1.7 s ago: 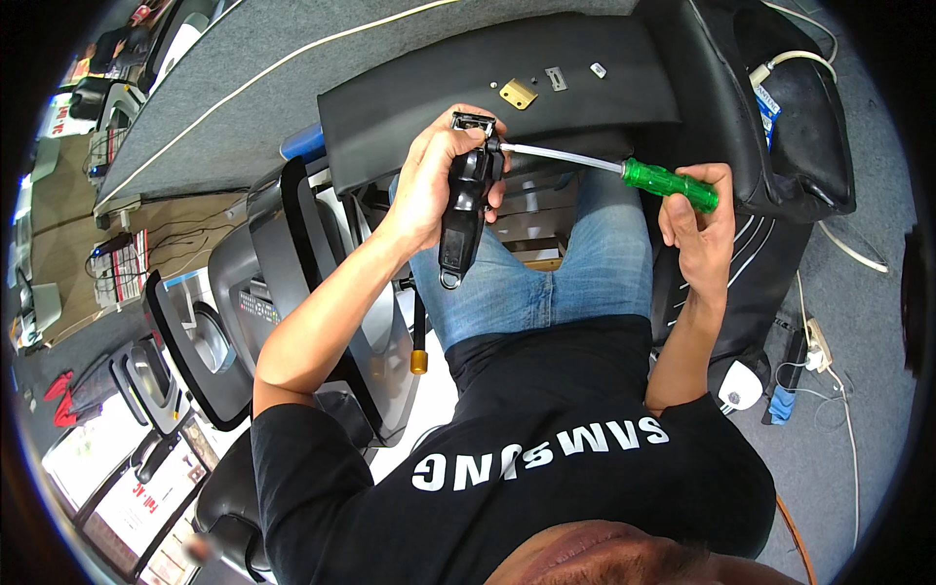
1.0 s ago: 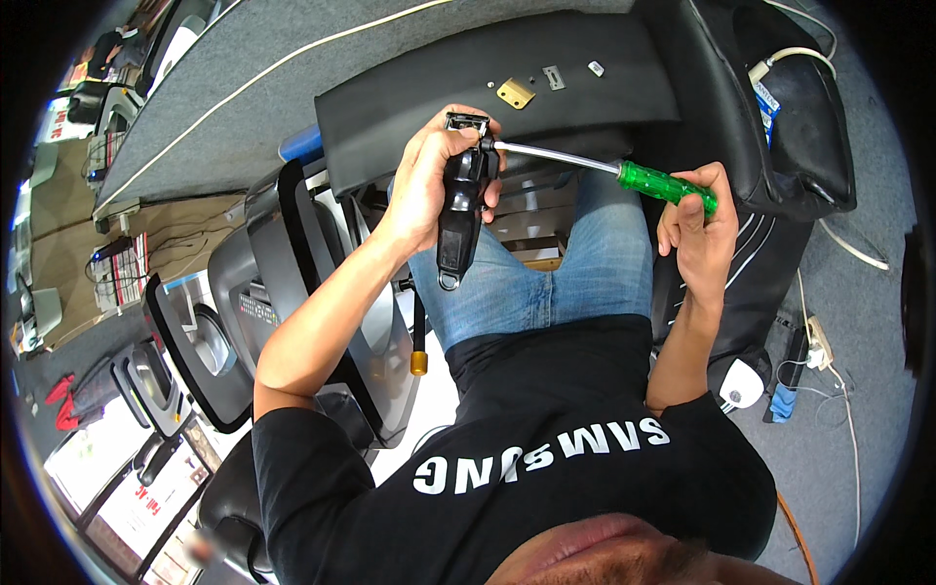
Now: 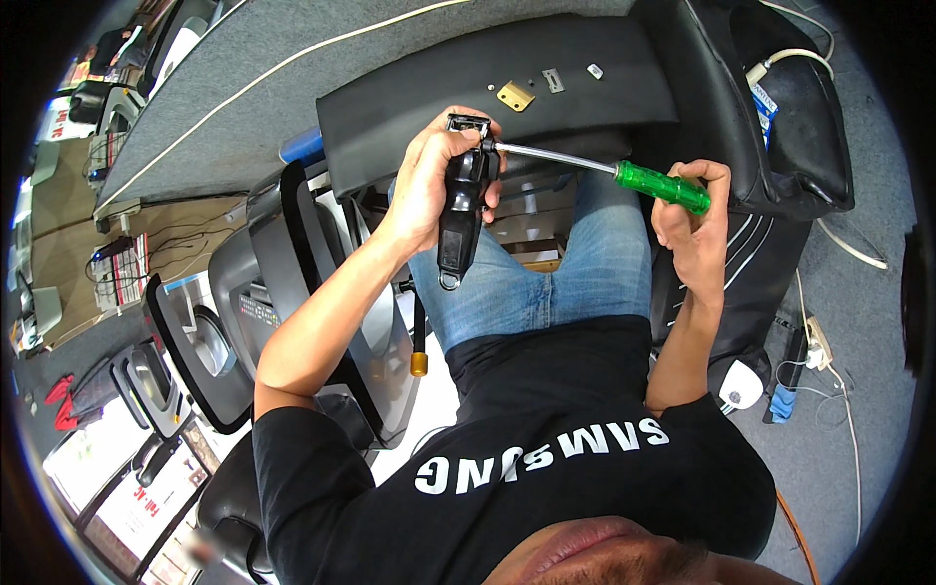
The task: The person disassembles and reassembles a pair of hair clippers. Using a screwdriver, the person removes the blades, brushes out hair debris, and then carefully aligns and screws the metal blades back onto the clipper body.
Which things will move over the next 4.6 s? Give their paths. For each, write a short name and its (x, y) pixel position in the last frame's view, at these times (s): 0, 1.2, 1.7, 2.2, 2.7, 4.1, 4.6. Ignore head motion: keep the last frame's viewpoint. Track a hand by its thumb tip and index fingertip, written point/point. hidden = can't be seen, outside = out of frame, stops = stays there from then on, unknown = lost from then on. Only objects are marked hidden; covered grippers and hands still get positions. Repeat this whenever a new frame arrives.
black hair clipper body: (464, 200) (464, 200) (465, 201) (468, 203) (464, 203) (471, 213) (485, 213)
green-handled screwdriver: (623, 173) (620, 183) (626, 177) (632, 176) (625, 172) (663, 297) (661, 279)
left hand: (470, 134)/(493, 132) (474, 133)/(497, 132) (473, 131)/(497, 134) (480, 134)/(501, 136) (473, 130)/(497, 133) (480, 134)/(503, 142) (499, 140)/(518, 146)
right hand: (682, 203)/(675, 185) (649, 205)/(666, 194) (658, 212)/(668, 194) (693, 203)/(675, 182) (695, 201)/(677, 188) (663, 300)/(668, 290) (641, 306)/(632, 306)

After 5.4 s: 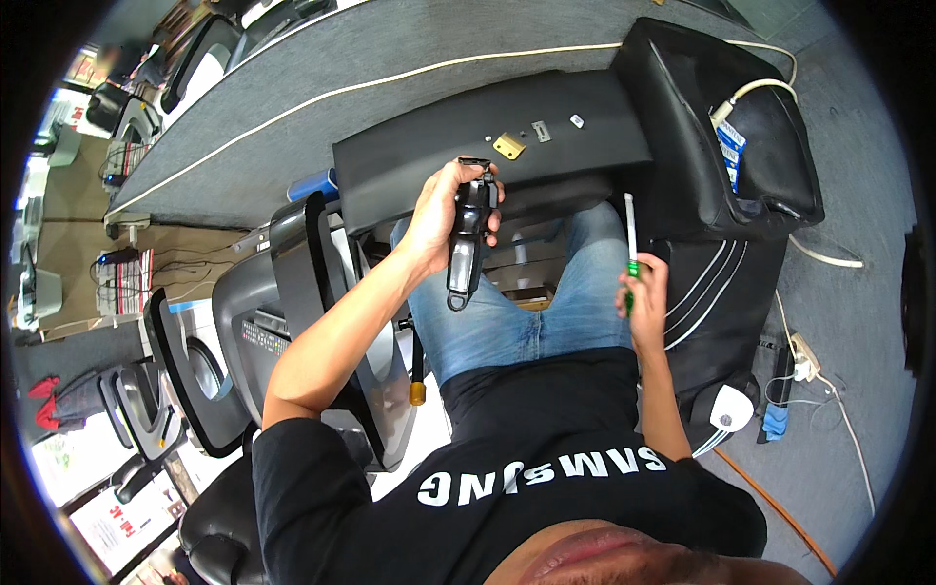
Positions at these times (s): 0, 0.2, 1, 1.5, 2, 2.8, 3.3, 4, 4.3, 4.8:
black hair clipper body: (469, 233) (464, 232) (470, 234) (469, 235) (463, 233) (458, 222) stops
green-handled screwdriver: (633, 266) (604, 231) (582, 212) (562, 225) (592, 214) (601, 162) (577, 157) (605, 117) (592, 156) (586, 153)
left hand: (475, 166)/(494, 173) (469, 166)/(488, 171) (477, 168)/(495, 176) (476, 169)/(494, 177) (468, 168)/(487, 175) (456, 158)/(477, 160) (453, 156)/(476, 158) stops
right hand: (633, 271)/(637, 254) (583, 223)/(586, 233) (564, 194)/(561, 221) (542, 210)/(547, 235) (568, 197)/(569, 213) (573, 156)/(575, 170) (586, 163)/(570, 137) (641, 137)/(638, 132) (649, 137)/(630, 131) (653, 134)/(624, 135)

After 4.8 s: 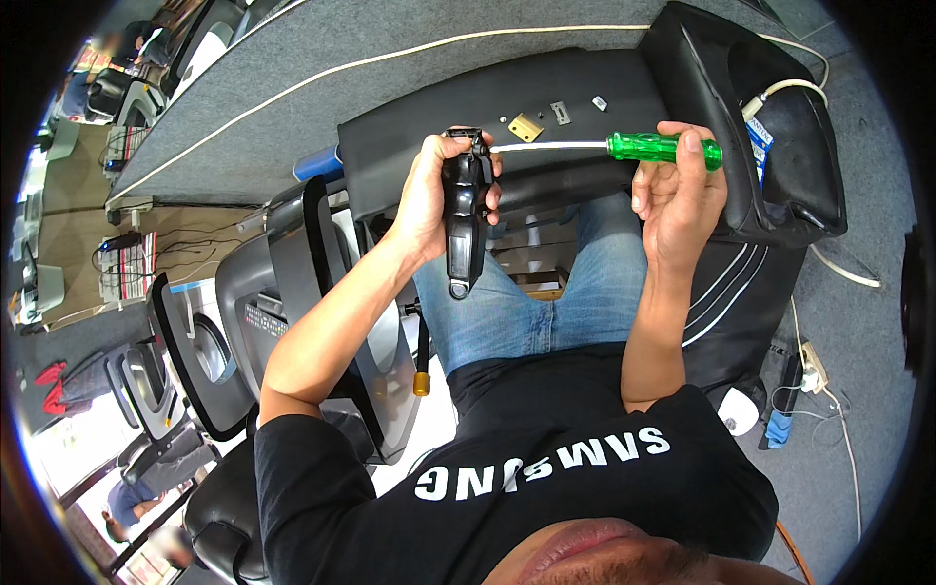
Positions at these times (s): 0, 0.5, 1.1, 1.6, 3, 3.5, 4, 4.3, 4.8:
green-handled screwdriver: (616, 145) (601, 147) (611, 157) (610, 161) (609, 163) (608, 161) (615, 161) (621, 166) (607, 163)
right hand: (692, 132)/(659, 129) (668, 142)/(645, 131) (663, 166)/(662, 152) (663, 164)/(661, 160) (667, 166)/(674, 160) (660, 169)/(670, 158) (672, 162)/(671, 162) (677, 166)/(676, 158) (651, 188)/(664, 163)

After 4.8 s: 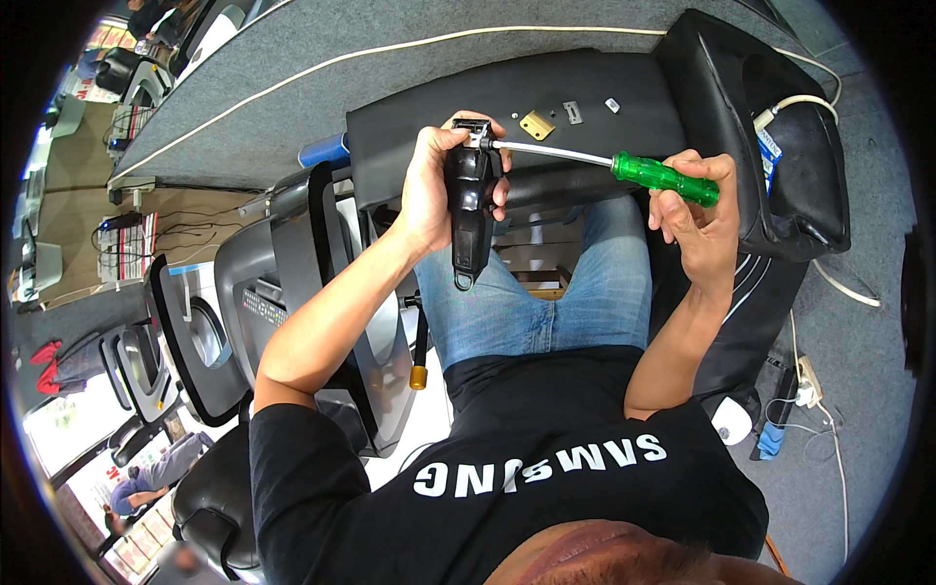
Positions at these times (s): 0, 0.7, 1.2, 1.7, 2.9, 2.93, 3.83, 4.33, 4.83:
green-handled screwdriver: (620, 165) (626, 166) (623, 165) (605, 164) (611, 184) (610, 184) (602, 189) (611, 209) (609, 213)
left hand: (458, 127)/(499, 133) (465, 128)/(501, 136) (463, 130)/(497, 135) (453, 124)/(486, 131) (497, 140)/(505, 143) (495, 140)/(504, 142) (492, 142)/(504, 149) (502, 152)/(511, 155) (504, 153)/(513, 156)
right hand: (662, 193)/(677, 169) (675, 180)/(682, 164) (679, 185)/(679, 163) (652, 181)/(662, 170) (645, 204)/(664, 196) (644, 205)/(663, 197) (623, 219)/(653, 195) (624, 239)/(650, 215) (620, 247)/(624, 209)

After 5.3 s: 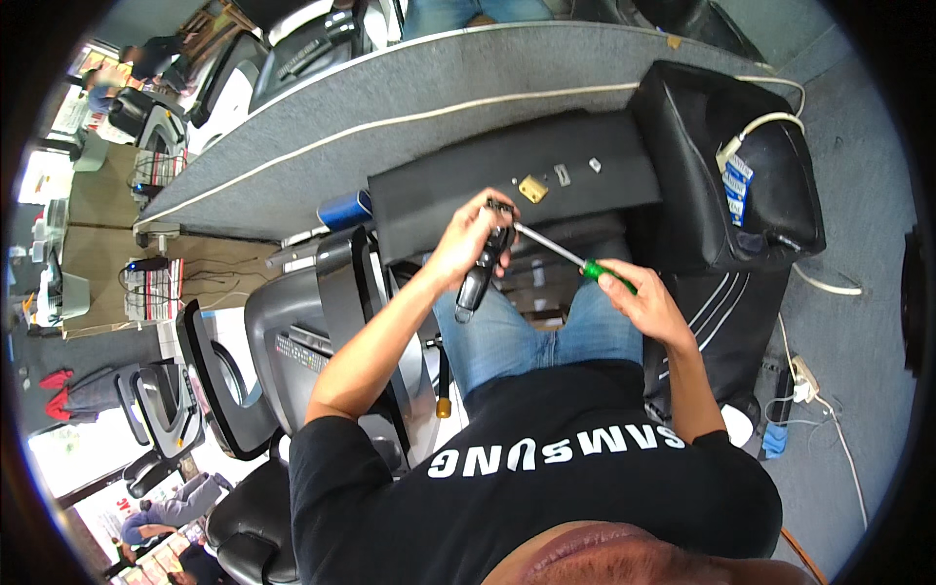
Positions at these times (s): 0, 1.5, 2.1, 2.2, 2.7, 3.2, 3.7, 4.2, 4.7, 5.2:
black hair clipper body: (484, 260) (490, 248) (490, 247) (488, 246) (488, 247) (471, 241) (476, 243) (489, 244) (493, 230) (497, 228)
green-handled screwdriver: (589, 268) (549, 233) (543, 238) (540, 241) (540, 239) (604, 174) (609, 167) (578, 201) (553, 226) (553, 226)
small white plastic blade guide: (595, 165) (595, 165) (595, 165) (595, 165) (595, 165) (594, 165) (593, 164) (532, 191) (510, 215) (511, 216)
left hand: (505, 214)/(513, 213) (482, 206)/(503, 195) (509, 224)/(499, 200) (506, 225)/(498, 198) (499, 221)/(493, 198) (456, 184)/(469, 187) (474, 191)/(480, 186) (504, 213)/(499, 199) (509, 226)/(502, 201) (515, 226)/(505, 202)
right hand: (600, 280)/(594, 270) (512, 226)/(516, 220) (511, 232)/(517, 231) (504, 239)/(514, 230) (505, 236)/(514, 227) (589, 170)/(595, 171) (597, 165)/(605, 163) (545, 197)/(551, 190) (525, 221)/(532, 216) (527, 224)/(533, 216)

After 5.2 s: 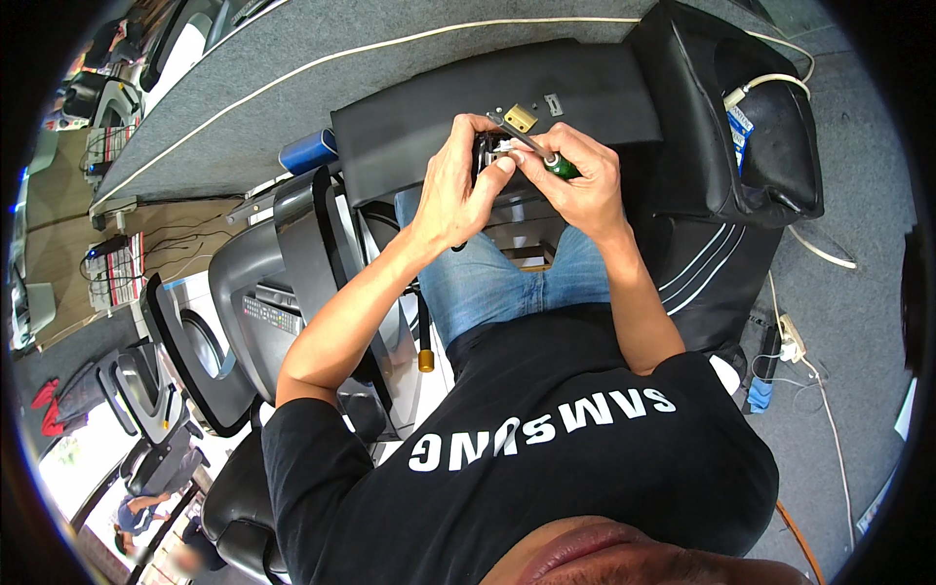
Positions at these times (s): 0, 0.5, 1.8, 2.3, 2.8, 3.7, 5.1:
black hair clipper body: (484, 161) (492, 156) (498, 160) (496, 161) (505, 164) (504, 163) (512, 173)
green-handled screwdriver: (551, 159) (556, 160) (564, 180) (556, 168) (565, 164) (563, 167) (572, 171)
small white plastic blade guide: (506, 146) (514, 154) (522, 160) (520, 155) (534, 160) (530, 158) (535, 179)
left hand: (506, 159)/(492, 132) (511, 160)/(498, 132) (516, 184)/(489, 134) (521, 180)/(489, 134) (530, 186)/(502, 136) (527, 181)/(499, 137) (532, 200)/(513, 146)
right hand: (520, 156)/(527, 147) (519, 163)/(530, 146) (518, 174)/(528, 144) (518, 170)/(532, 138) (528, 180)/(546, 146) (525, 177)/(546, 151) (529, 191)/(538, 166)

